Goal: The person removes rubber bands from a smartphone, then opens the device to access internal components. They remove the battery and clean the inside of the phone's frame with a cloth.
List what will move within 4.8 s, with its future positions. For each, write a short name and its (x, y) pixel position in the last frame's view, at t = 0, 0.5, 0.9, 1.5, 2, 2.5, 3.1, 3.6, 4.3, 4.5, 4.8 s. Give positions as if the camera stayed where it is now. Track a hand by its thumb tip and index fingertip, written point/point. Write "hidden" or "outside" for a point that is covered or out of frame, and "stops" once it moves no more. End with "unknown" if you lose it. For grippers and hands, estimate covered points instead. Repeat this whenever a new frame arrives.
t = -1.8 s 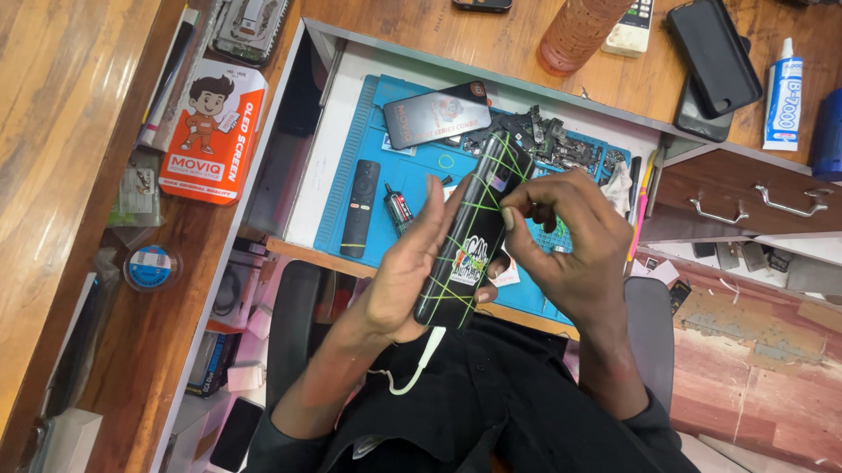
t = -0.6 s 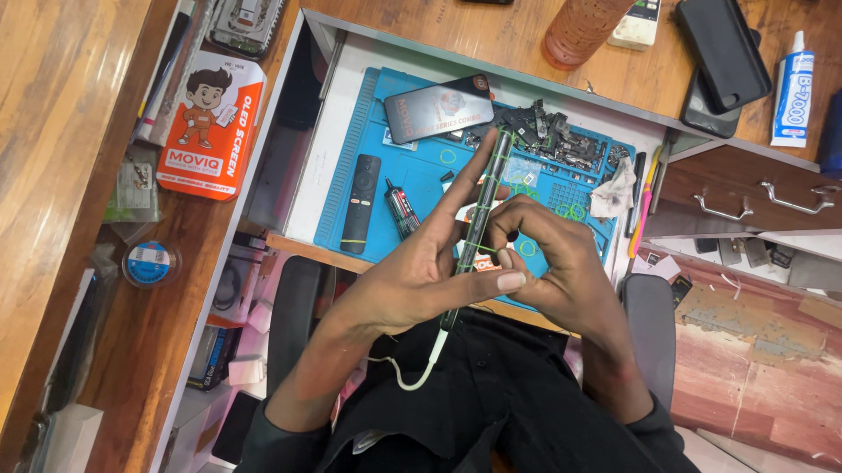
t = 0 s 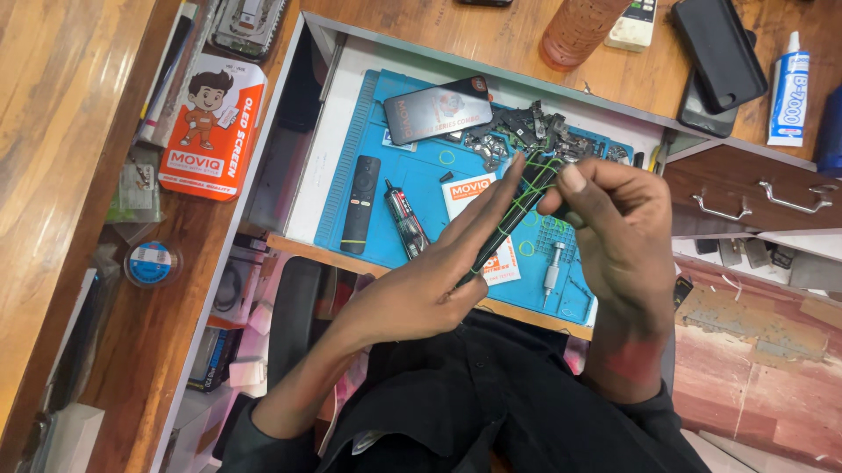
black smartphone wrapped in green rubber bands: (514, 214) (526, 236) (475, 238) (469, 243) (455, 223) (459, 214) (473, 232) (442, 223) (432, 223) (433, 225) (426, 227)
white charging cable: (404, 378) (403, 372) (401, 368) (401, 370) (408, 365) (425, 359) (448, 401) (416, 385) (421, 379) (420, 378) (409, 375)
left hand: (475, 291)/(514, 168) (457, 316)/(517, 201) (460, 300)/(512, 196) (447, 252)/(496, 190) (407, 189)/(490, 199) (428, 200)/(450, 137) (474, 229)/(461, 142) (415, 182)/(474, 198) (424, 182)/(447, 151) (426, 179)/(438, 140) (410, 182)/(423, 130)
right hand: (573, 179)/(558, 198) (590, 146)/(581, 188) (567, 193)/(563, 209) (540, 195)/(537, 179) (523, 216)/(522, 197) (490, 221)/(499, 202) (495, 197)/(508, 193) (464, 208)/(469, 192) (450, 271)/(440, 255) (447, 263)/(447, 252) (461, 223)/(467, 204)

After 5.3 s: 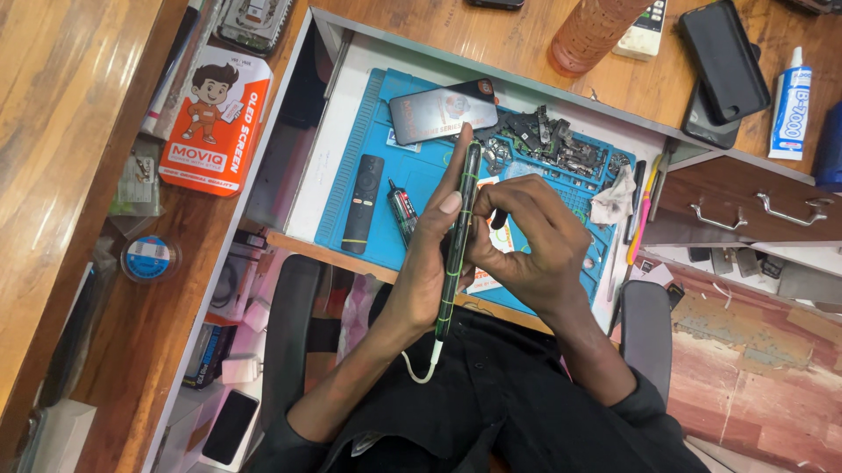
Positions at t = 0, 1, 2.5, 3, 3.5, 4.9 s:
black smartphone wrapped in green rubber bands: (459, 239) (457, 223) (471, 241) (478, 253) (476, 258) (519, 249)
white charging cable: (422, 380) (454, 389) (463, 391) (443, 394) (430, 388) hidden
left hand: (447, 197)/(460, 135) (415, 193)/(466, 131) (467, 210)/(445, 128) (472, 208)/(483, 143) (467, 204)/(485, 161) (465, 277)/(507, 224)
right hand: (466, 214)/(483, 200) (508, 220)/(512, 202) (512, 281)/(524, 273) (527, 214)/(535, 192) (506, 212)/(524, 204) (517, 294)/(488, 205)

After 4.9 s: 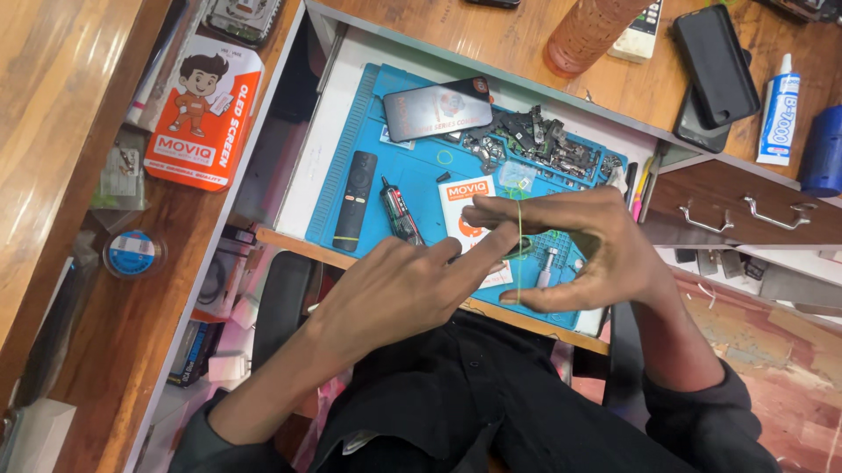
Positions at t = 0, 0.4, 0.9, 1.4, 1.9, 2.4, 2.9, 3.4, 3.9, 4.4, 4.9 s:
black smartphone wrapped in green rubber bands: (516, 247) (508, 255) (497, 256) (493, 249) (494, 258) (498, 255) (475, 245) (478, 240) stops
green rubber band: (520, 250) (509, 255) (495, 252) (489, 246) (499, 252) (497, 251) hidden hidden hidden hidden hidden
left hand: (461, 274)/(505, 221) (447, 279)/(487, 236) (473, 285)/(480, 231) (478, 273)/(480, 213) (476, 289)/(484, 223) (466, 287)/(484, 236) (472, 271)/(445, 215) (443, 269)/(461, 222) (439, 279)/(466, 216) (432, 276)/(468, 213) (441, 267)/(467, 219)
right hand: (514, 293)/(487, 202) (507, 296)/(477, 215) (509, 289)/(489, 237) (508, 226)/(489, 213) (554, 270)/(500, 215) (538, 204)/(508, 211) (504, 225)/(490, 206) (503, 225)/(500, 212) (513, 224)/(502, 205) (502, 232)/(496, 207) (505, 237)/(500, 208)

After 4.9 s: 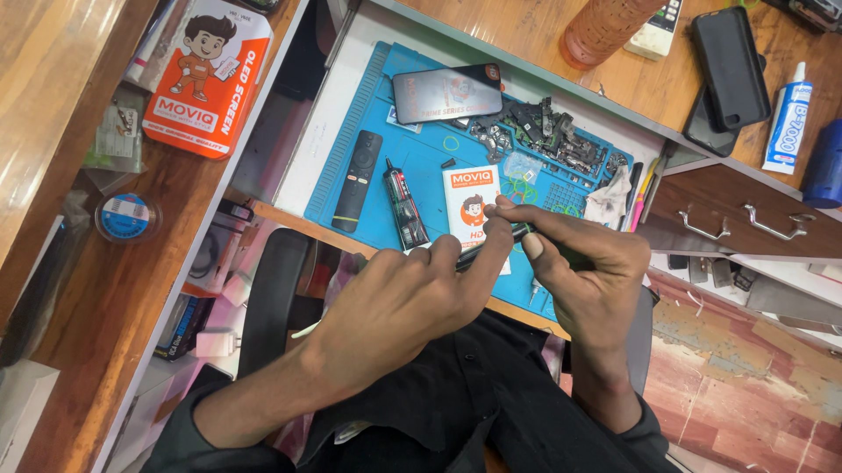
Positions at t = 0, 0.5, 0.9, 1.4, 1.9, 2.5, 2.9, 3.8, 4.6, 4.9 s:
black smartphone wrapped in green rubber bands: (500, 240) (506, 238) (508, 241) (513, 247) (501, 246) (521, 261) (536, 260) (566, 223) (569, 223) (572, 205)
left hand: (456, 262)/(487, 215) (456, 268)/(484, 212) (462, 270)/(479, 213) (502, 281)/(493, 230) (508, 260)/(492, 201) (504, 236)/(514, 204) (526, 242)/(546, 230) (535, 241)/(545, 195) (536, 246)/(549, 200) (536, 238)/(557, 187)
right hand: (524, 236)/(520, 206) (535, 236)/(516, 207) (528, 232)/(514, 209) (535, 233)/(518, 213) (557, 221)/(550, 174) (561, 274)/(581, 241) (564, 271)/(584, 243) (565, 241)/(562, 211) (567, 246)/(562, 212) (575, 227)/(564, 183)

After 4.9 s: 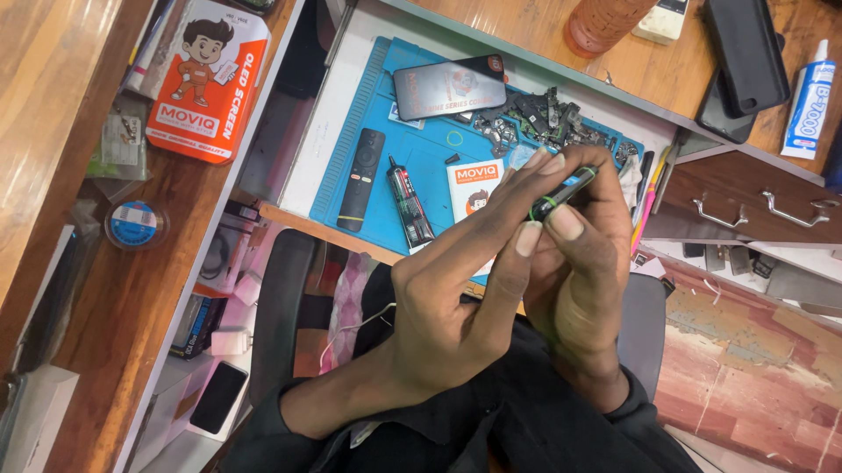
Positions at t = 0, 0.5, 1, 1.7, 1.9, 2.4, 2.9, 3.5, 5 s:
black smartphone wrapped in green rubber bands: (563, 193) (569, 197) (566, 199) (570, 197) (567, 198) (559, 193) (538, 204) (552, 188) (552, 180)
white charging cable: (360, 323) (363, 321) (362, 321) (363, 323) (361, 322) (361, 320) hidden hidden (480, 291)
left hand: (526, 228)/(545, 176) (524, 235)/(554, 165) (518, 236)/(548, 166) (526, 237)/(553, 176) (524, 237)/(552, 176) (529, 226)/(544, 175) (499, 156)/(509, 92) (542, 277)/(454, 124) (549, 283)/(460, 139)
right hand: (569, 216)/(557, 172) (578, 224)/(560, 177) (565, 227)/(558, 172) (566, 228)/(561, 174) (563, 228)/(555, 177) (552, 218)/(550, 176) (581, 167)/(580, 71) (649, 197)/(624, 19) (606, 204)/(554, 53)

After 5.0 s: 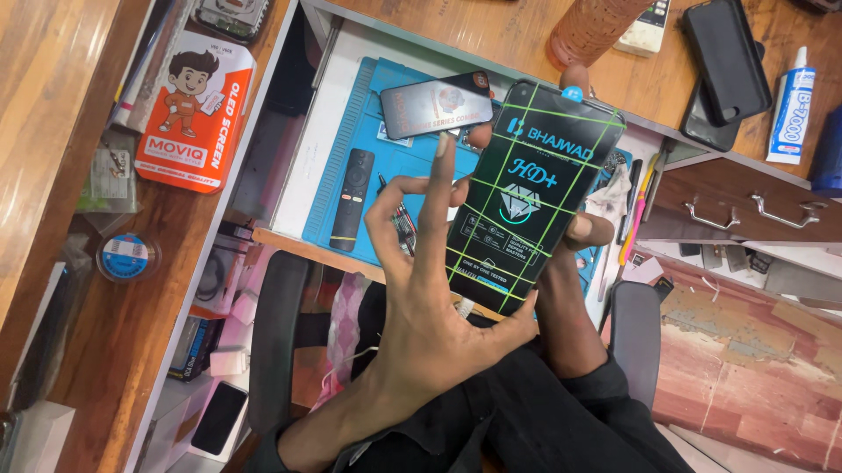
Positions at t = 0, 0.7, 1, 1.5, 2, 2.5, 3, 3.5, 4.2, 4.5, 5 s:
black smartphone wrapped in green rubber bands: (531, 198) (548, 207) (559, 204) (621, 167) (628, 166) (578, 147) (584, 162) (579, 170) (598, 177) (600, 183) (538, 146)
white charging cable: (464, 309) (479, 337) (488, 337) (530, 299) (522, 342) (545, 336) (579, 368) (579, 385) (593, 414) (581, 425) (456, 307)
left hand: (534, 298)/(437, 162) (556, 351)/(464, 182) (550, 352)/(454, 175) (535, 327)/(523, 286) (540, 274)/(534, 264) (554, 244)/(553, 234) (571, 256)/(546, 205) (553, 232)/(554, 207) (554, 249)/(559, 228) (554, 269)/(565, 249) (439, 178)/(437, 143)
right hand: (585, 221)/(529, 72) (589, 229)/(567, 92) (616, 227)/(612, 78) (677, 208)/(703, 48) (692, 191)/(662, 62) (642, 160)/(590, 63) (637, 150)/(557, 94) (630, 148)/(533, 103) (668, 166)/(561, 86) (662, 179)/(566, 106) (607, 132)/(536, 55)

